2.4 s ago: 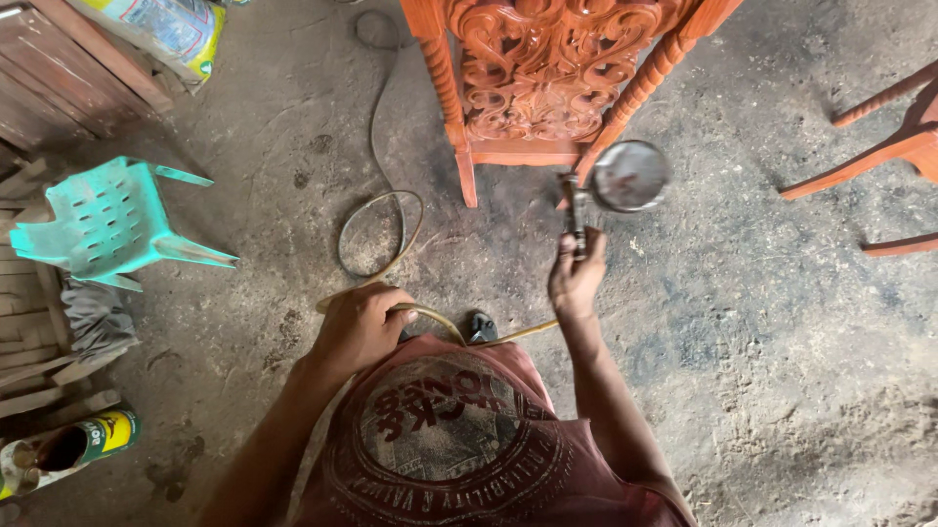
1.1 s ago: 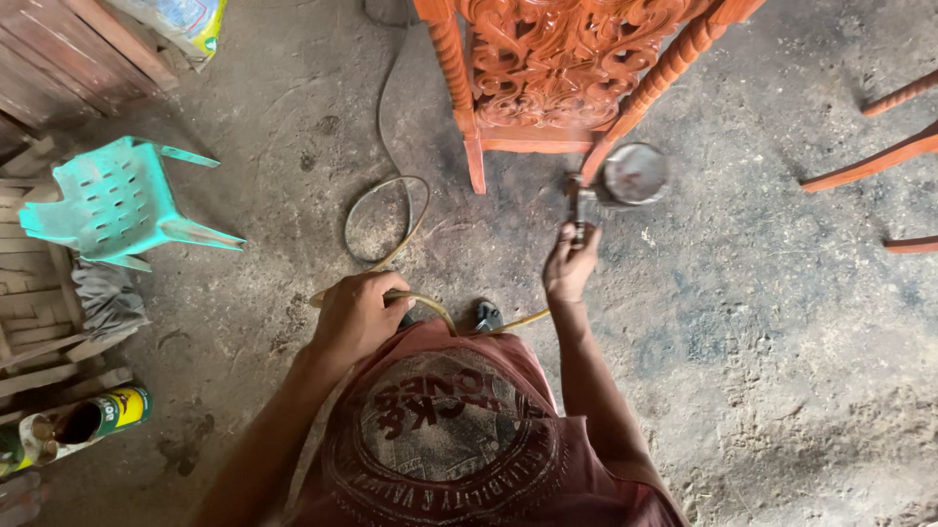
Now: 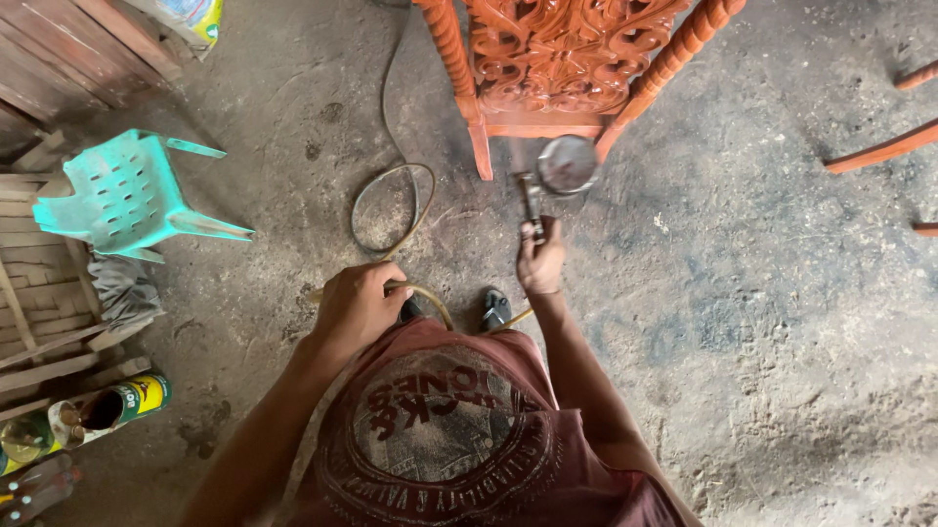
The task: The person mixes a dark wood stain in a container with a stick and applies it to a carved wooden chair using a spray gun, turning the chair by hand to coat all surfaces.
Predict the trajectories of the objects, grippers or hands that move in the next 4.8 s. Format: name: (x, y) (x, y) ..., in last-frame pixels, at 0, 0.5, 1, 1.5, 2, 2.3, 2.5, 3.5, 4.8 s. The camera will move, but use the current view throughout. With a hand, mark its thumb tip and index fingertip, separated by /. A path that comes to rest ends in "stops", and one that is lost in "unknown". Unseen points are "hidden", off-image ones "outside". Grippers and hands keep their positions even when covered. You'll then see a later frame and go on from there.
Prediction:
metal spray gun with paint cup: (550, 179) (539, 240) (528, 297) (522, 271) (500, 265) (514, 277) (513, 272) (519, 270) (542, 235)
long yellowish air hose: (415, 231) (432, 246) (446, 262) (462, 264) (421, 309) (422, 310) (423, 309) (435, 302) (434, 297)
left hand: (408, 289)/(402, 286) (424, 265)/(416, 266) (467, 327)/(465, 320) (472, 295)/(471, 298) (472, 293)/(471, 294) (471, 296)/(473, 296) (477, 296)/(477, 295) (489, 299)/(490, 296) (479, 303)/(476, 301)
right hand: (525, 223)/(536, 221) (517, 281)/(532, 262) (507, 322)/(514, 322) (512, 302)/(523, 288) (492, 300)/(511, 285) (503, 311)/(518, 287) (508, 303)/(524, 285) (521, 292)/(529, 282) (542, 245)/(530, 253)

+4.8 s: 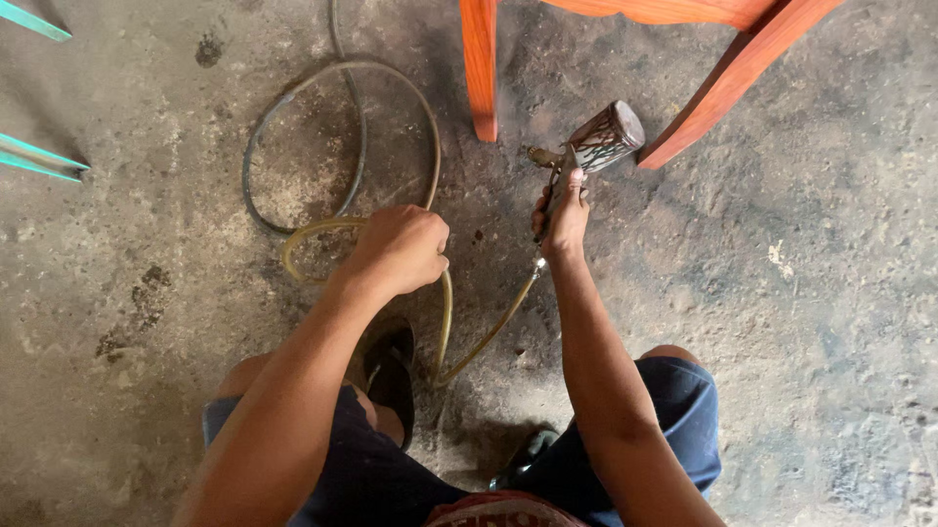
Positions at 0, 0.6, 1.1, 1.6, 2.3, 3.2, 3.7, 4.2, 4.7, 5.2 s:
metal spray gun with paint cup: (586, 151) (592, 150) (540, 165) (726, 215) (693, 158) (676, 31) (774, 72) (655, 135) (572, 173) (719, 279)
long yellowish air hose: (322, 225) (320, 229) (317, 224) (306, 218) (304, 212) (299, 230) (309, 224) (319, 214) (332, 224) (330, 241)
left hand: (436, 263)/(429, 258) (441, 265)/(436, 260) (440, 259)/(438, 252) (429, 252)/(425, 246) (430, 253)/(426, 247) (445, 260)/(440, 251) (449, 260)/(446, 250) (448, 265)/(441, 253) (457, 281)/(454, 269) (469, 296)/(458, 291)
right hand: (584, 171)/(551, 193) (572, 185)/(552, 210) (498, 233)/(526, 216) (626, 244)/(636, 246) (593, 231)/(605, 236) (666, 37)/(653, 116) (707, 130)/(679, 175) (575, 190)/(625, 211) (529, 223)/(570, 237) (625, 338)/(663, 303)

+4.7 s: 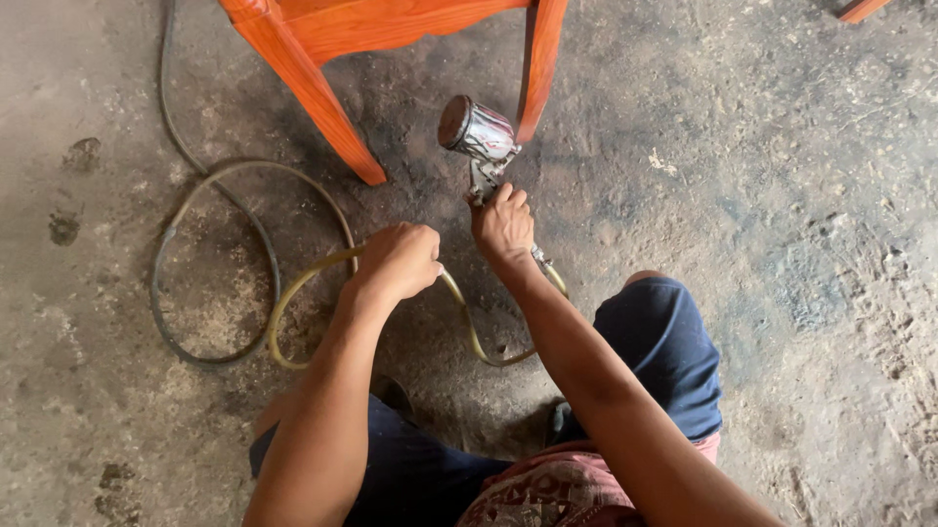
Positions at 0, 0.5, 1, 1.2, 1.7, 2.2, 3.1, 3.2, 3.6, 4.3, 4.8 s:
metal spray gun with paint cup: (481, 141) (628, 141) (599, 176) (578, 195) (544, 206) (705, 51) outside outside (638, 67) (568, 170) (609, 164)
long yellowish air hose: (308, 274) (314, 290) (340, 328) (350, 350) (360, 348) (310, 291) (310, 189) (313, 188) (272, 287) (275, 281) (293, 261)
left hand: (437, 266)/(430, 259) (453, 272)/(443, 274) (495, 266)/(489, 269) (506, 273)/(506, 277) (519, 274)/(518, 279) (467, 243)/(453, 238) (415, 270)/(400, 267) (409, 268)/(394, 266) (409, 261)/(395, 255) (410, 265)/(400, 262) (419, 245)/(411, 241)
right hand: (468, 198)/(508, 193) (589, 222)/(602, 187) (585, 233)/(611, 186) (574, 244)/(598, 208) (562, 250)/(584, 230) (654, 170)/(672, 116) (734, 4)/(662, 55) (737, 18)/(665, 64) (654, 101)/(590, 135) (564, 183)/(536, 209) (584, 218)/(557, 228)

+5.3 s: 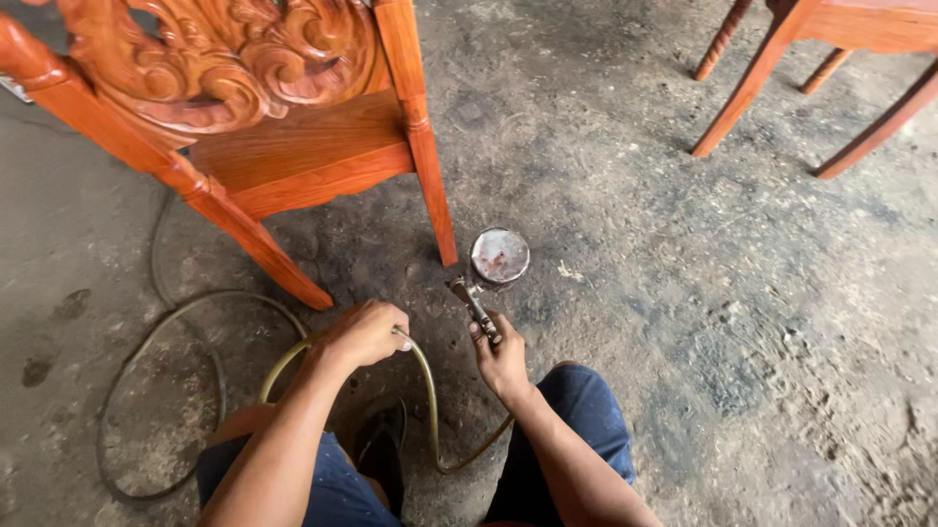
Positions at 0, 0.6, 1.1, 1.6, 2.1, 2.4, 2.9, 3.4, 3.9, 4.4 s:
metal spray gun with paint cup: (488, 274) (492, 278) (501, 285) (500, 283) (493, 280) (431, 222) (345, 159) (352, 168) (340, 250) (459, 213)
long yellowish air hose: (281, 363) (288, 361) (287, 389) (289, 393) (285, 399) (250, 404) (262, 325) (247, 412) (241, 414) (236, 415)
left hand: (405, 344)/(405, 340) (408, 345)/(406, 342) (410, 361)/(406, 351) (408, 363)/(406, 352) (402, 369)/(396, 364) (371, 363)/(367, 357) (350, 355)/(343, 349) (357, 358)/(352, 352) (354, 363)/(353, 354) (357, 370)/(353, 364)
right hand: (473, 324)/(482, 314) (477, 328)/(486, 318) (483, 334)/(493, 324) (485, 332)/(493, 322) (481, 333)/(485, 330) (434, 286)/(432, 304) (364, 190)/(366, 225) (371, 210)/(373, 224) (337, 324)/(347, 283) (423, 277)/(440, 264)

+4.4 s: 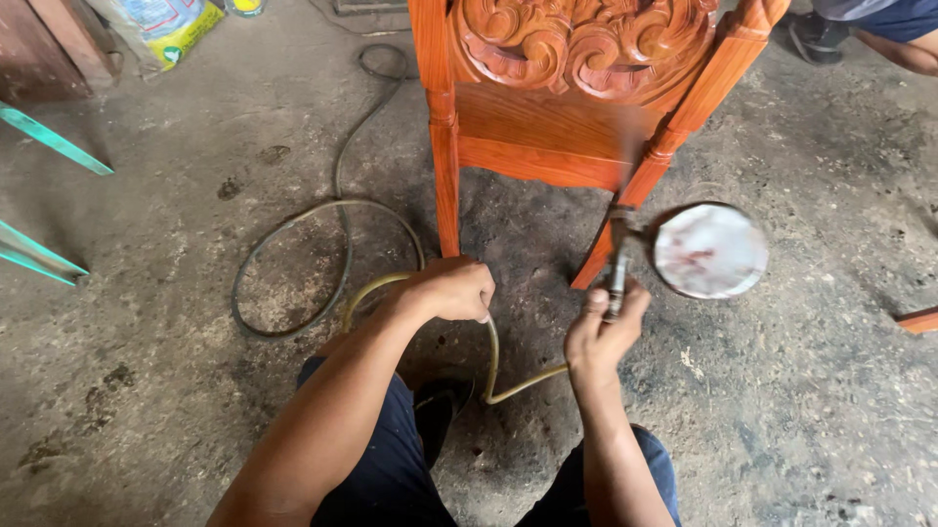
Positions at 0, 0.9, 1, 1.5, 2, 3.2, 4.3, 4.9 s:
metal spray gun with paint cup: (677, 252) (604, 261) (591, 245) (580, 184) (718, 329) (609, 294) (629, 338) (622, 336)
long yellowish air hose: (371, 287) (370, 291) (374, 287) (379, 300) (390, 317) (388, 303) (415, 285) (410, 286)
left hand: (479, 320)/(478, 312) (484, 326)/(485, 318) (487, 320)/(487, 315) (499, 316)/(493, 303) (499, 353)/(502, 349) (489, 336)/(491, 336) (517, 332)/(512, 325) (513, 332)/(510, 318)
right hand: (602, 286)/(615, 283) (561, 314)/(554, 311) (555, 309)/(556, 310) (545, 282)/(552, 261) (658, 356)/(644, 357) (591, 329)/(569, 346) (579, 363)/(586, 359) (575, 365)/(582, 362)

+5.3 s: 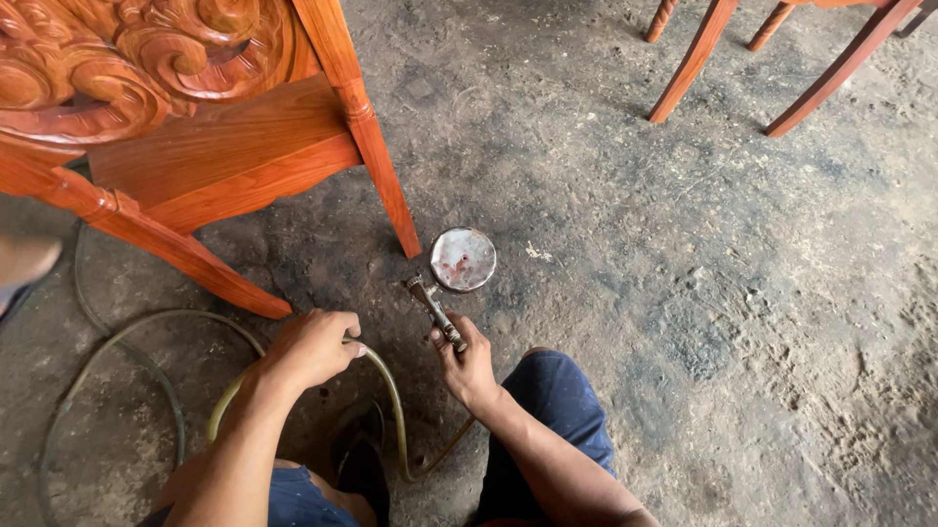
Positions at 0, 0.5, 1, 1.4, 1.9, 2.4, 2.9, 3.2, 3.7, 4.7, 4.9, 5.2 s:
metal spray gun with paint cup: (450, 274) (448, 276) (456, 278) (471, 270) (468, 275) (465, 275) (453, 208) (415, 90) (348, 43) hidden hidden hidden
long yellowish air hose: (229, 395) (232, 396) (232, 406) (241, 406) (243, 415) (246, 414) (256, 422) (248, 413) (129, 339) hidden hidden hidden
left hand: (364, 347)/(355, 334) (364, 349)/(354, 337) (363, 352)/(353, 341) (366, 354)/(358, 342) (369, 360)/(361, 345) (371, 358)/(365, 344) (370, 347)/(366, 345) (358, 330)/(360, 333) (292, 299)/(292, 302) unknown
right hand: (433, 330)/(442, 317) (433, 331)/(442, 320) (439, 331)/(447, 321) (449, 326)/(456, 317) (448, 332)/(456, 321) (447, 331)/(455, 321) (452, 292)/(472, 261) (416, 215)/(456, 185) (360, 123)/(385, 92) unknown

